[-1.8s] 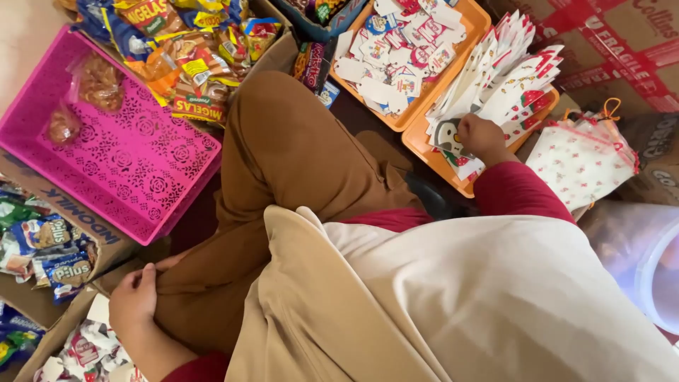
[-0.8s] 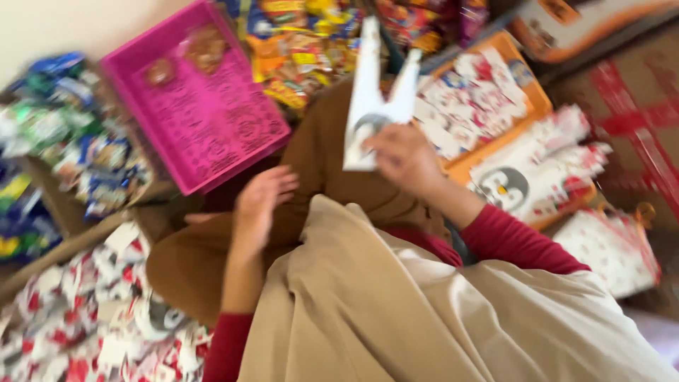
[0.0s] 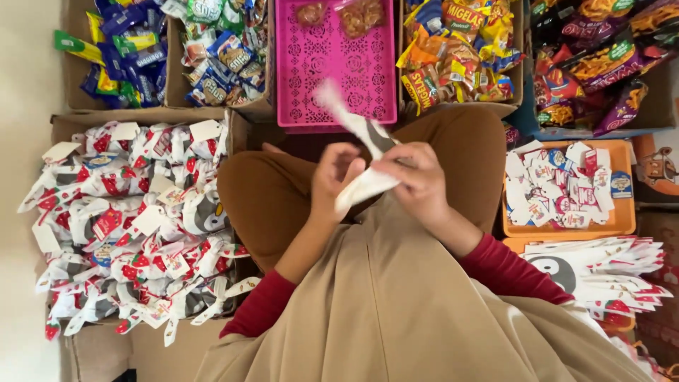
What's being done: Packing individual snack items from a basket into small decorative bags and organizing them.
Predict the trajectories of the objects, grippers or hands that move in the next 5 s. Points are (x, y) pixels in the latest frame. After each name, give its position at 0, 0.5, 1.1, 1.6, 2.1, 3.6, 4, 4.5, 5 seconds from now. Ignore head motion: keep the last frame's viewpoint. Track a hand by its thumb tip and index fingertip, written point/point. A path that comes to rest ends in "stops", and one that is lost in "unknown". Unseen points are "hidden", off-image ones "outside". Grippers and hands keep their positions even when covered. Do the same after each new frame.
white penguin gift bag: (371, 164) (363, 167) (353, 190) (360, 191) (372, 183) (354, 129) (368, 164) (356, 164) (356, 171)
left hand: (364, 159)/(357, 152) (370, 168)/(363, 169) (374, 164)/(355, 169) (360, 175)/(349, 181) (357, 162)/(357, 154) (358, 150)/(325, 126) (348, 151)/(345, 146) (321, 144)/(331, 161) (339, 145)/(336, 153)
right hand: (382, 169)/(372, 165) (379, 179)/(372, 161) (356, 178)/(357, 160) (369, 168)/(367, 162) (387, 153)/(379, 149) (374, 161)/(377, 155) (361, 163)/(367, 140) (381, 143)/(383, 123) (370, 155)/(364, 148)

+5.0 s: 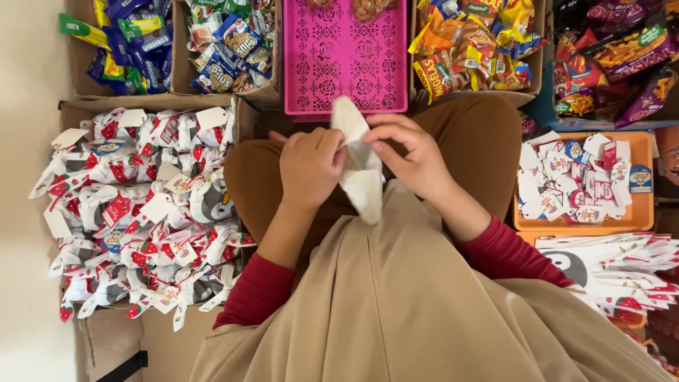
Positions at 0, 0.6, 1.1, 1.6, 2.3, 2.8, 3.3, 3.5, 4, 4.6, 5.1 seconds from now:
white penguin gift bag: (358, 162) (381, 129) (378, 135) (358, 138) (349, 129) (297, 59) (276, 36) (276, 35) (282, 73) (246, 138) (222, 164)
small clear packet of brown crackers: (319, 3) (319, 3) (319, 3) (319, 3) (319, 3) (319, 3) outside outside (320, 64) (284, 130) (275, 148)
left hand: (340, 136)/(337, 144) (336, 140)/(329, 112) (352, 149)/(354, 136) (322, 144)/(317, 140) (333, 132)/(338, 119) (277, 62)/(276, 60) (261, 52)/(258, 45) (263, 49)/(259, 46) (271, 72)/(267, 71) (231, 136)/(231, 136) (213, 165)/(211, 165)
right hand: (372, 146)/(366, 139) (381, 148)/(377, 137) (381, 154)/(376, 146) (383, 163)/(379, 132) (377, 127)/(366, 130) (325, 32)/(309, 21) outside outside (298, 42)/(274, 27) (278, 135)/(257, 121) (237, 174)/(230, 171)

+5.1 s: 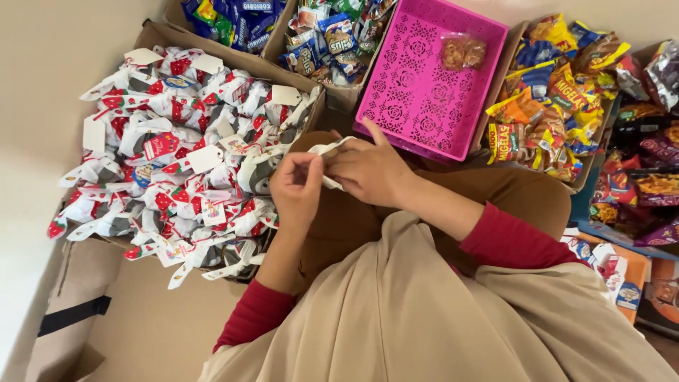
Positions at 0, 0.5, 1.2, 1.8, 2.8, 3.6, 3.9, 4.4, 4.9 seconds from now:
white penguin gift bag: (330, 162) (321, 152) (310, 144) (342, 164) (344, 174) (344, 182) (340, 173) (339, 137) (353, 121)
small clear packet of brown crackers: (347, 161) (334, 175) (332, 183) (337, 179) hidden hidden (333, 187) (329, 157) (362, 148)
small white, green and orange snack packet: hidden hidden (351, 24) (356, 147) (342, 173) (334, 169) (333, 160) (327, 134) (344, 117)
left hand: (322, 160)/(319, 159) (298, 159)/(297, 160) (287, 149)/(281, 150) (324, 163)/(318, 175) (331, 172)/(325, 181) (341, 172)/(338, 182) (317, 166)/(317, 174) (285, 136)/(294, 143) (257, 52)/(259, 57)
right hand: (335, 176)/(329, 170) (358, 52)/(355, 46) (363, 23)/(353, 27) (369, 149)/(376, 130) (356, 169)/(345, 159) (334, 163)/(328, 153) (351, 169)/(334, 147) (420, 109)/(375, 101) (386, 92)/(346, 95)

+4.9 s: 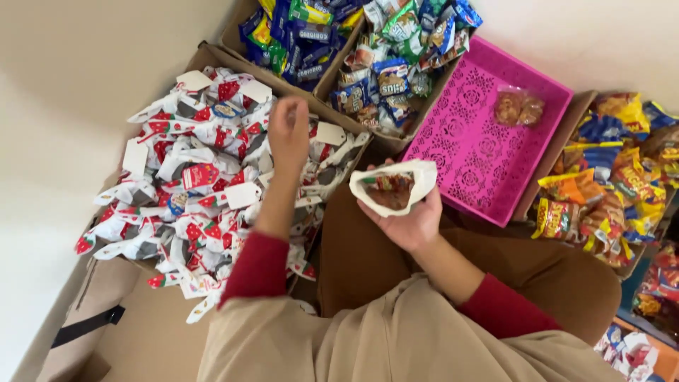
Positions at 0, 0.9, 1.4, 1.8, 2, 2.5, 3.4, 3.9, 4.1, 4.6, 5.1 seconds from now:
white penguin gift bag: (393, 188) (388, 166) (392, 182) (390, 201) (394, 201) (396, 227) (369, 213) (371, 223) (368, 220) (375, 229) (361, 231)
small clear packet of brown crackers: (390, 196) (385, 175) hidden hidden hidden hidden hidden hidden hidden hidden hidden
small white, green and orange snack packet: (384, 183) (382, 160) hidden hidden hidden hidden hidden (366, 218) (362, 218) (366, 224) (361, 225)
dark blue cookie packet: hidden (306, 23) (384, 191) (382, 209) (389, 215) (377, 214) (366, 223) (361, 228) (358, 227) (360, 233) (355, 234)
left hand: (305, 103)/(305, 105) (314, 34)/(300, 30) (379, 195)/(375, 182) (373, 220)/(372, 205) (375, 222)/(371, 214) (381, 227)/(387, 184) (357, 222)/(354, 191) (322, 214)/(332, 213) (321, 226)/(321, 231) (413, 286)/(383, 245) (382, 257)/(365, 241)
right hand: (435, 167)/(390, 159) (411, 153)/(380, 143) (409, 173)/(378, 166) (422, 196)/(406, 186) (406, 199)/(406, 198) (394, 246)/(399, 242) (365, 250)/(370, 194) (363, 258)/(370, 201) (365, 249)/(369, 212) (360, 254)/(370, 208) (355, 256)/(370, 217)

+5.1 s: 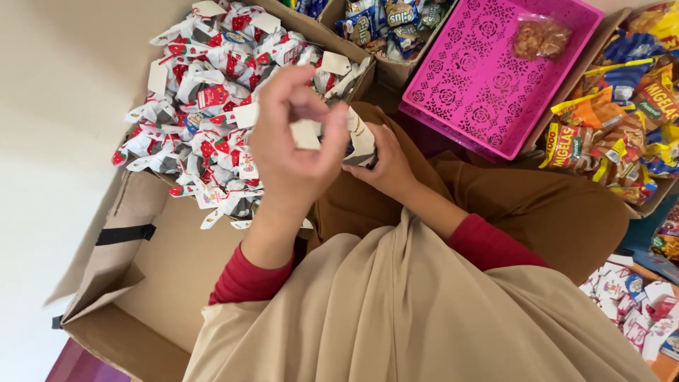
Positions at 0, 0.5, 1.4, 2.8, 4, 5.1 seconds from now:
white penguin gift bag: (352, 141) (339, 139) (355, 133) outside outside outside
left hand: (337, 108)/(305, 70) (260, 142)/(189, 113) (340, 127)/(345, 120) outside outside outside
right hand: (347, 168)/(360, 125) (347, 170)/(360, 128) (376, 127)/(371, 120) (623, 310)/(651, 305) outside outside

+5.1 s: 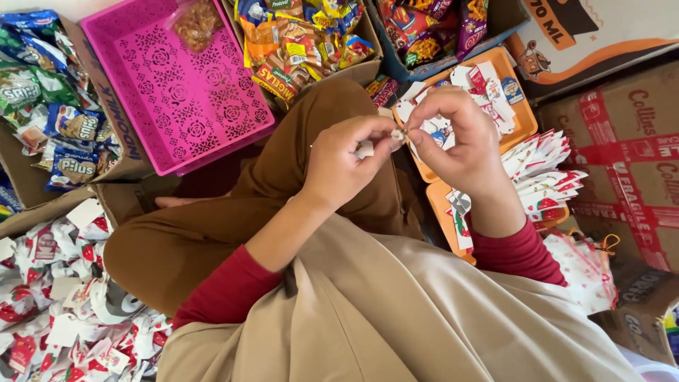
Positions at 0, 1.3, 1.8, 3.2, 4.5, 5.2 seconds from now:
white penguin gift bag: (373, 146) (378, 149) (367, 138) (354, 163) (237, 209) outside
small paper gift tag: (402, 125) (393, 136) hidden hidden hidden hidden
left hand: (392, 139)/(397, 126) (402, 156)/(386, 117) (340, 137)/(355, 128) (344, 137)/(355, 136) (243, 222)/(211, 203) (9, 346)/outside
right hand: (406, 132)/(418, 117) (413, 123)/(413, 121) (395, 125)/(379, 123) (360, 166)/(359, 145) (333, 133)/(324, 112) (323, 132)/(316, 115)

